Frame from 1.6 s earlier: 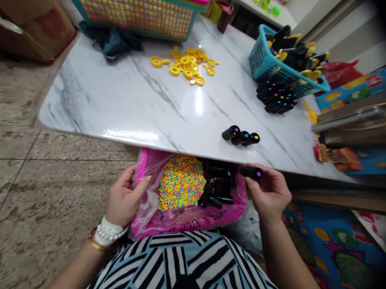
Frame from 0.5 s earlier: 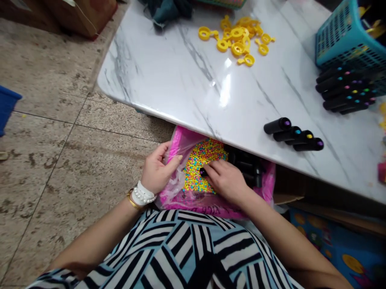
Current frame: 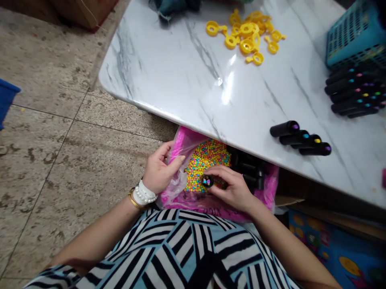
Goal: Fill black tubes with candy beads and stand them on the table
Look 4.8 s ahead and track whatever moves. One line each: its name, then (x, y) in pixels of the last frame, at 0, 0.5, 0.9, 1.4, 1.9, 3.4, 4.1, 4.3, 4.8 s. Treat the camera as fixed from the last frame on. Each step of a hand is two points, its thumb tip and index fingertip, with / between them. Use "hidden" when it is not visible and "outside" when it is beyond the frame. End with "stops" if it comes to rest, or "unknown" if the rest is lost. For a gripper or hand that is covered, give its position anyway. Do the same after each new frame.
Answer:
pink basket of candy beads: (218, 173) (221, 178) (223, 177) (219, 175) (218, 171) (224, 180) (219, 174) stops
black tube: (212, 181) (330, 168) (327, 157) stops
black tube: hidden hidden hidden (229, 192) (195, 185) (341, 159) stops
right hand: (212, 184)/(205, 176) (321, 170)/(332, 166) (294, 183)/(296, 174) (227, 199)/(226, 200) (194, 190)/(189, 182) (332, 165)/(351, 160) (237, 175)/(237, 174) (242, 178)/(242, 171) (236, 189)/(228, 181)

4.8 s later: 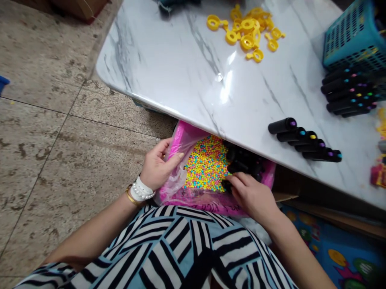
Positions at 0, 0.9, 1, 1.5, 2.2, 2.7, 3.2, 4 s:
pink basket of candy beads: (215, 169) (218, 168) (217, 168) (216, 170) (216, 171) (217, 171) (218, 169) (208, 174)
black tube: (228, 184) (204, 166) (197, 166) (214, 174) (272, 126) stops
black tube: hidden hidden hidden hidden hidden (227, 173) (205, 171) (254, 164)
left hand: (184, 154)/(180, 142) (184, 154)/(181, 142) (184, 154)/(181, 142) (184, 153)/(181, 142) (183, 153)/(180, 141) (183, 154)/(179, 142) (184, 155)/(181, 143) (178, 150)/(172, 139)
right hand: (232, 186)/(225, 177) (202, 170)/(199, 161) (199, 171)/(193, 163) (213, 179)/(210, 169) (230, 174)/(230, 169) (225, 178)/(230, 169) (202, 176)/(200, 167) (242, 168)/(251, 158)

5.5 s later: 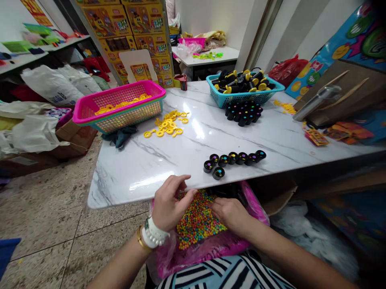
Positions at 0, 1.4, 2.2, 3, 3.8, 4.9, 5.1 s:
group of black tubes: (224, 161) (224, 161) (224, 161) (224, 161) (235, 153) (247, 123) (246, 121)
black tube: (218, 173) (218, 173) (218, 173) (218, 173) (223, 164) (239, 128) (238, 125)
left hand: (193, 188)/(192, 178) (224, 185)/(213, 151) (222, 181)/(213, 148) (221, 180)/(214, 149) (230, 175)/(228, 147) (244, 138)/(239, 120) (241, 134)/(234, 114)
right hand: (213, 209)/(213, 212) (223, 206)/(220, 207) (230, 178)/(223, 170) (241, 190)/(238, 186) (236, 164)/(237, 146) (251, 128)/(251, 118) (251, 128)/(253, 114)

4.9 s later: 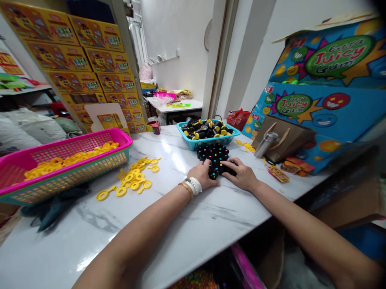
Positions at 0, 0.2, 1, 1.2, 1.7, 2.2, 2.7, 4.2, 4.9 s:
pink basket of candy beads: (211, 275) (211, 275) (211, 275) (211, 275) (211, 275) (211, 275) outside outside outside
black tube: hidden hidden hidden hidden hidden hidden hidden outside (185, 232)
left hand: (220, 185)/(212, 164) (217, 179)/(206, 159) (215, 171)/(207, 171) (213, 172)/(205, 166) (217, 175)/(207, 173) outside outside outside outside
right hand: (224, 173)/(222, 162) (224, 173)/(222, 158) (228, 167)/(236, 167) (227, 165)/(234, 164) (236, 175)/(242, 182) outside outside/(191, 283) outside outside

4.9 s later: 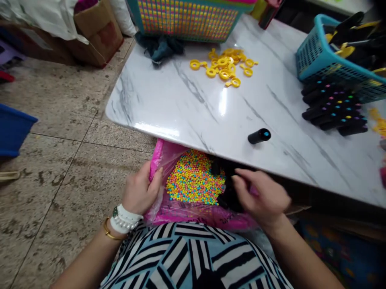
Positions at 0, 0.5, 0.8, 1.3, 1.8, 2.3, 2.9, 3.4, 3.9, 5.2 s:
black tube: hidden (187, 192) (189, 191) (192, 196) (191, 193) (226, 188) (244, 185) (272, 148) stops
left hand: (160, 170)/(159, 172) (159, 172)/(160, 175) (163, 178)/(164, 170) (162, 178)/(164, 165) (163, 177)/(163, 165) (166, 175)/(164, 165) (167, 175)/(162, 165) (170, 178)/(163, 169) (165, 178)/(164, 170) (164, 179)/(165, 168)
right hand: (235, 175)/(237, 165) (198, 189)/(193, 178) (191, 194)/(186, 184) (192, 203)/(187, 188) (193, 196)/(185, 187) (224, 191)/(220, 180) (241, 191)/(243, 178) (280, 168)/(289, 159) (215, 165)/(206, 155) (190, 184)/(184, 177)

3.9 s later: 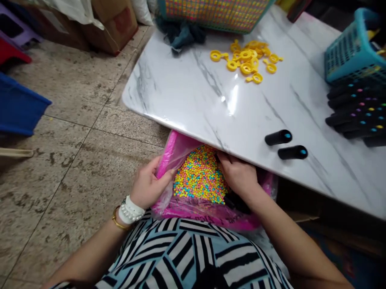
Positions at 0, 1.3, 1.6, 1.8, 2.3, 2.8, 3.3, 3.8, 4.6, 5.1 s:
black tube: hidden (192, 177) (203, 179) (214, 179) (258, 169) (301, 159) stops
black tube: hidden hidden hidden hidden hidden (255, 181) (208, 173) (188, 179) (224, 183) (208, 183)
right hand: (225, 163)/(216, 152) (198, 180)/(192, 172) (203, 184)/(199, 175) (214, 184)/(213, 173) unknown

